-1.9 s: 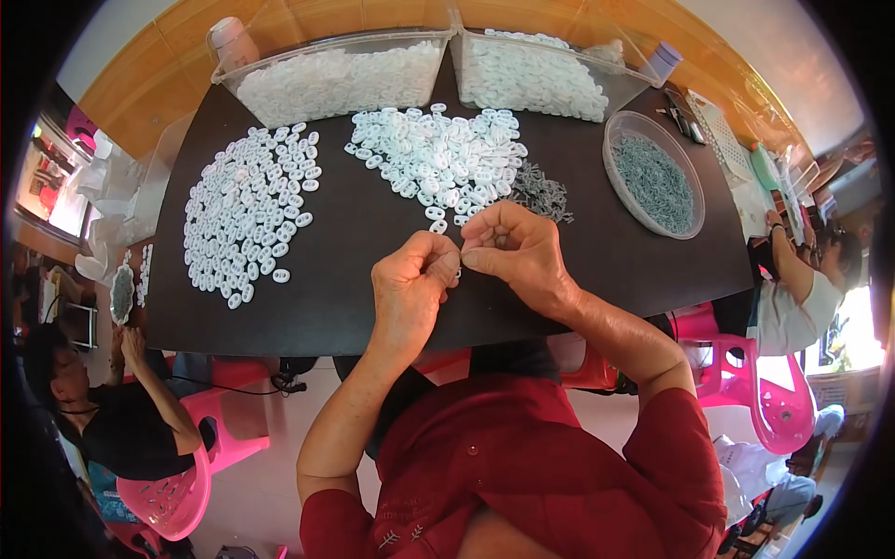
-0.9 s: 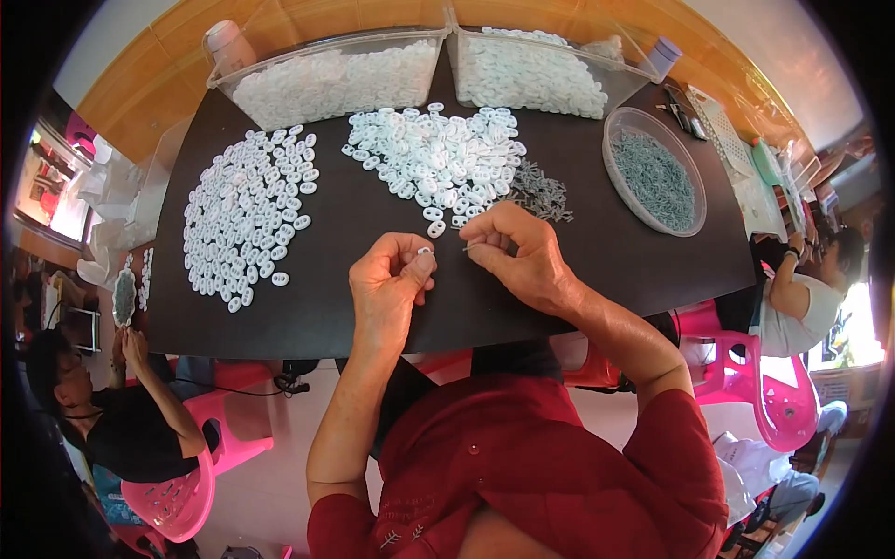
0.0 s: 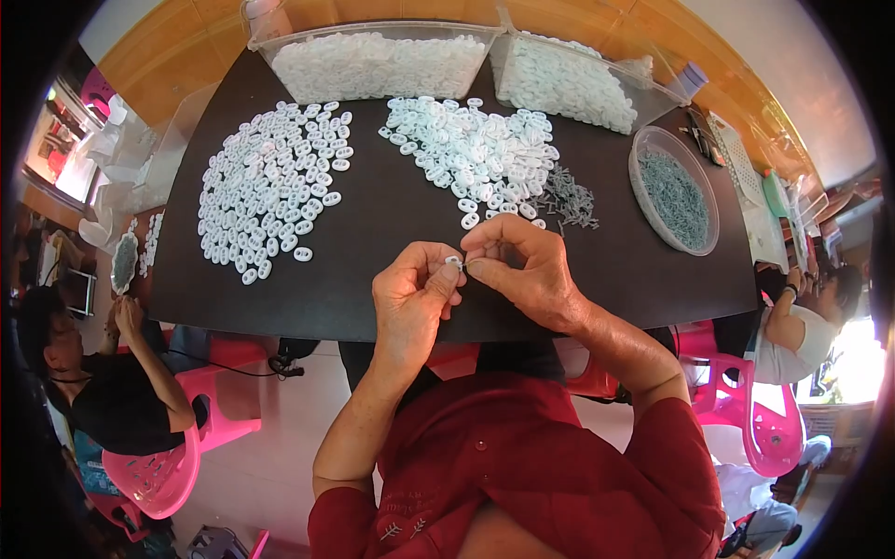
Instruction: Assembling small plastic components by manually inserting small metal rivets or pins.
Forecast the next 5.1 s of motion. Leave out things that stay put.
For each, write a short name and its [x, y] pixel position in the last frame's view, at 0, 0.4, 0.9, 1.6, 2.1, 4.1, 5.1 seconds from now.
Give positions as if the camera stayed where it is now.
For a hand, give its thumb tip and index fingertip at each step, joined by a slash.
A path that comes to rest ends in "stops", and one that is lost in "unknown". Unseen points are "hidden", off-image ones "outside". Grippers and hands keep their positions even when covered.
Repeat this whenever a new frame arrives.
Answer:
white plastic cord-lock insert: [453, 263] [450, 263] [448, 267] [430, 258] [427, 256] [434, 266] [437, 266]
small grey metal spring: [463, 264] [460, 264] [455, 264] [443, 255] [439, 255] [443, 260] hidden
white oval two-hole plastic shell: [470, 221] [470, 221] [470, 221] [471, 221] [462, 236] [447, 249] [434, 256]
left hand: [458, 262]/[458, 259] [454, 262]/[456, 261] [453, 268]/[455, 270] [434, 257]/[438, 255] [428, 256]/[434, 253] [442, 269]/[437, 255] [426, 264]/[427, 242]
right hand: [476, 268]/[470, 245] [472, 264]/[467, 245] [461, 268]/[458, 251] [498, 224]/[485, 217] [471, 242]/[462, 230] [462, 245]/[455, 239] [450, 278]/[442, 250]

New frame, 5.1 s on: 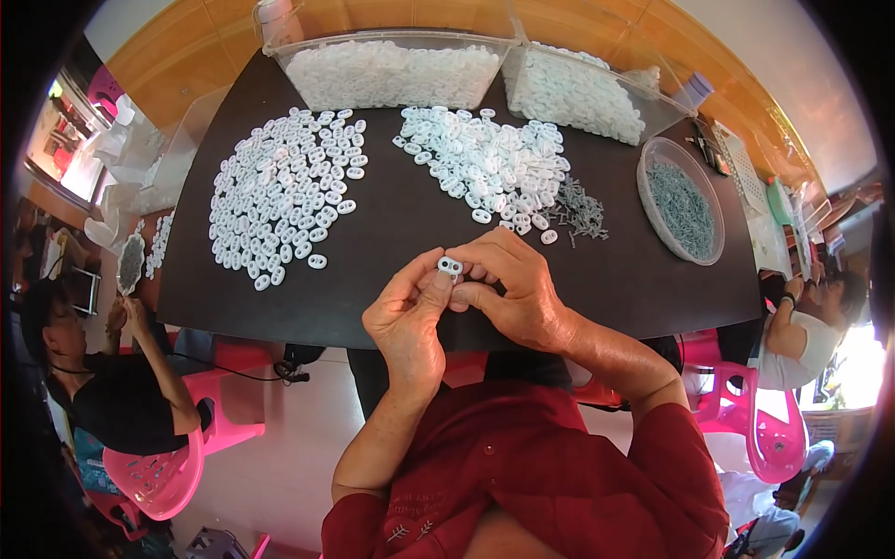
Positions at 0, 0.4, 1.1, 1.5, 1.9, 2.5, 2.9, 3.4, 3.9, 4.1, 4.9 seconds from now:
white plastic cord-lock insert: [452, 275] [453, 278] [453, 285] [451, 289] [452, 291] [456, 291] [470, 268] hidden hidden hidden hidden
white oval two-hole plastic shell: [449, 266] [452, 269] [451, 277] [450, 279] [451, 282] [456, 288] [470, 266] hidden hidden hidden hidden
left hand: [442, 273]/[442, 252] [443, 278]/[442, 254] [442, 287]/[440, 264] [438, 292]/[435, 267] [441, 296]/[438, 265] [441, 295]/[444, 272] [456, 282]/[456, 255] [470, 232]/[474, 220] [488, 238]/[490, 234] [485, 239]/[491, 233] [478, 230]/[491, 220]
right hand: [465, 287]/[457, 260] [465, 288]/[460, 264] [464, 285]/[457, 258] [457, 296]/[457, 263] [454, 299]/[460, 271] [458, 293]/[463, 272] [481, 270]/[481, 266] [616, 64]/[620, 48] [548, 202]/[547, 194] [528, 233]/[528, 226] [518, 252]/[524, 252]

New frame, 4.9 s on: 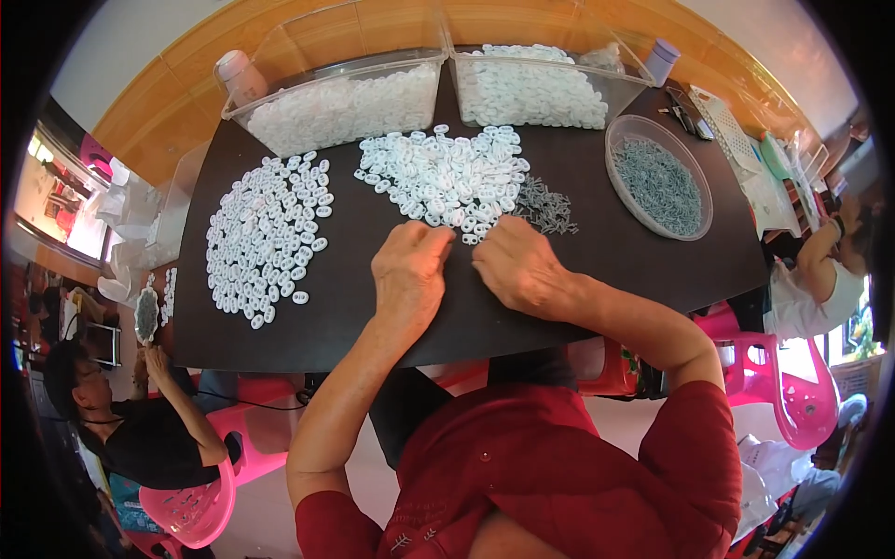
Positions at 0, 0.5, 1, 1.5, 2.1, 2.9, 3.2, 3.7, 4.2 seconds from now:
white plastic cord-lock insert: hidden hidden hidden [432, 280] [431, 298] [423, 297] [419, 296] [412, 294] [406, 300]
small grey metal spring: hidden [521, 249] [508, 262] [457, 282] [441, 297] [431, 294] [426, 294] [423, 291] [414, 300]
left hand: [441, 246]/[450, 235] [468, 248]/[468, 243] [461, 258]/[465, 246] [435, 280]/[437, 278] [431, 297]/[436, 293] [426, 298]/[429, 296] [418, 296]/[425, 292] [411, 294]/[418, 289] [406, 299]/[411, 296]
right hand: [484, 261]/[487, 261] [532, 250]/[536, 249] [516, 265]/[514, 255] [468, 287]/[463, 267] [452, 296]/[446, 279] [438, 295]/[434, 282] [433, 293]/[428, 281] [433, 286]/[430, 284] [428, 294]/[422, 292]

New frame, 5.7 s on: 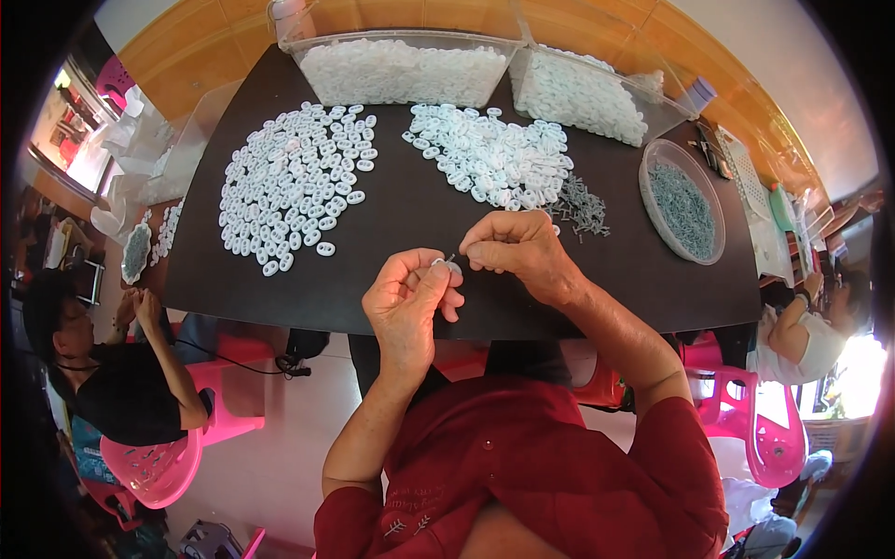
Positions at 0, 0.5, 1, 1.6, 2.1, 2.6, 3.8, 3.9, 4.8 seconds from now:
white plastic cord-lock insert: [439, 263] [425, 252] [428, 254] [429, 255] [446, 268] stops
small grey metal spring: [450, 257] [432, 244] [435, 247] [436, 249] [453, 263] [450, 266] hidden hidden hidden
white oval two-hole plastic shell: hidden [471, 213] [472, 222] [473, 232] [465, 252] [456, 256] [445, 263] stops
left hand: [441, 260]/[441, 254] [424, 249]/[426, 245] [427, 253]/[427, 247] [428, 255]/[429, 248] [448, 269]/[451, 257] [447, 274]/[449, 259] [443, 271]/[436, 247] [442, 271]/[436, 247] [433, 270]/[437, 253]
right hand: [473, 252]/[465, 254] [490, 220]/[482, 208] [485, 228]/[478, 220] [476, 237]/[477, 224] [470, 244]/[466, 240] [463, 246]/[457, 242] [461, 258]/[449, 254] [460, 261]/[448, 254] [455, 279]/[448, 247]

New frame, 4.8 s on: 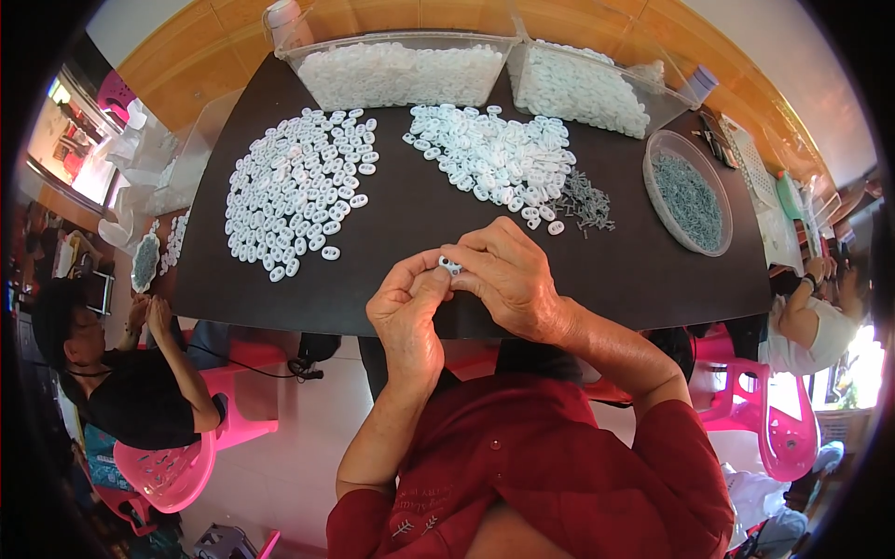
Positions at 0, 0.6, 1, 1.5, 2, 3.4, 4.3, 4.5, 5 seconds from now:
white plastic cord-lock insert: [452, 271] [453, 275] [453, 281] [452, 289] [449, 292] [449, 295] [445, 296] [453, 291] [451, 279]
white oval two-hole plastic shell: [449, 264] [452, 265] [451, 271] [448, 280] [447, 284] [447, 286] [446, 292] [451, 286] [451, 278]
left hand: [437, 270]/[440, 253] [444, 270]/[441, 251] [443, 281]/[437, 256] [436, 290]/[434, 272] [433, 294]/[429, 268] [434, 298]/[435, 275] [432, 294]/[435, 280] [434, 291]/[438, 276] [441, 284]/[433, 252]
right hand: [459, 278]/[450, 247] [460, 278]/[456, 247] [455, 286]/[457, 256] [453, 293]/[456, 262] [454, 298]/[455, 270] [454, 294]/[453, 270] [449, 295]/[451, 280] [450, 294]/[454, 273] [472, 275]/[470, 259]

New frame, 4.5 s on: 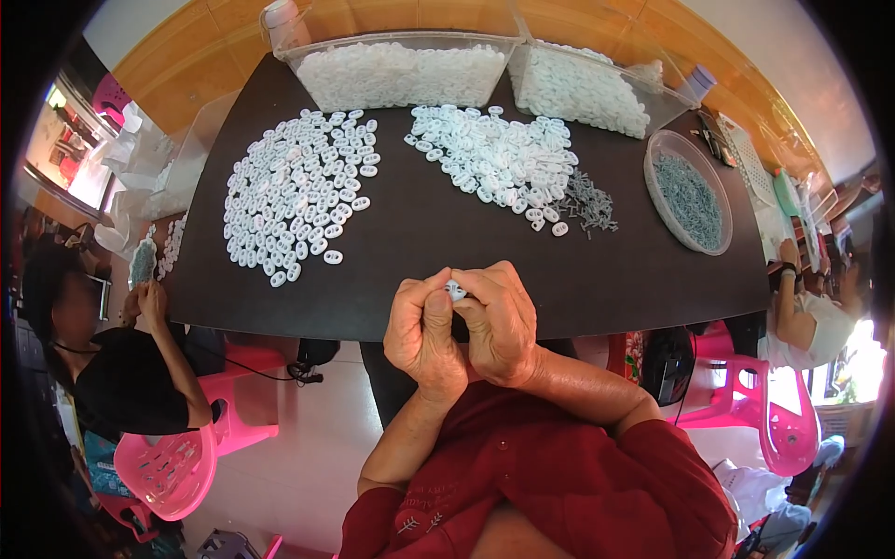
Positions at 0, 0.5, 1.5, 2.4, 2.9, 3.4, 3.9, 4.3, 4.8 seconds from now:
white plastic cord-lock insert: [457, 293] [455, 282] [474, 218] stops
white oval two-hole plastic shell: [456, 289] [455, 281] [469, 218] stops
white plastic cord-lock insert: hidden hidden hidden hidden [468, 233] [495, 262] [488, 274] [487, 278] [477, 280]
left hand: [440, 295]/[444, 280] [447, 287]/[438, 255] [434, 200]/[447, 191] [437, 176]/[431, 172] [472, 234]/[465, 224] [495, 263]/[495, 254] [493, 279]/[489, 266] [486, 275]/[483, 264] [483, 281]/[483, 276]
right hand: [456, 298]/[461, 276] [478, 278]/[477, 262] [569, 159]/[569, 152] [598, 207]/[597, 201] [587, 233]/[594, 235] [565, 245]/[569, 239] [508, 273]/[504, 264] [502, 279]/[499, 274] [500, 280]/[501, 260]

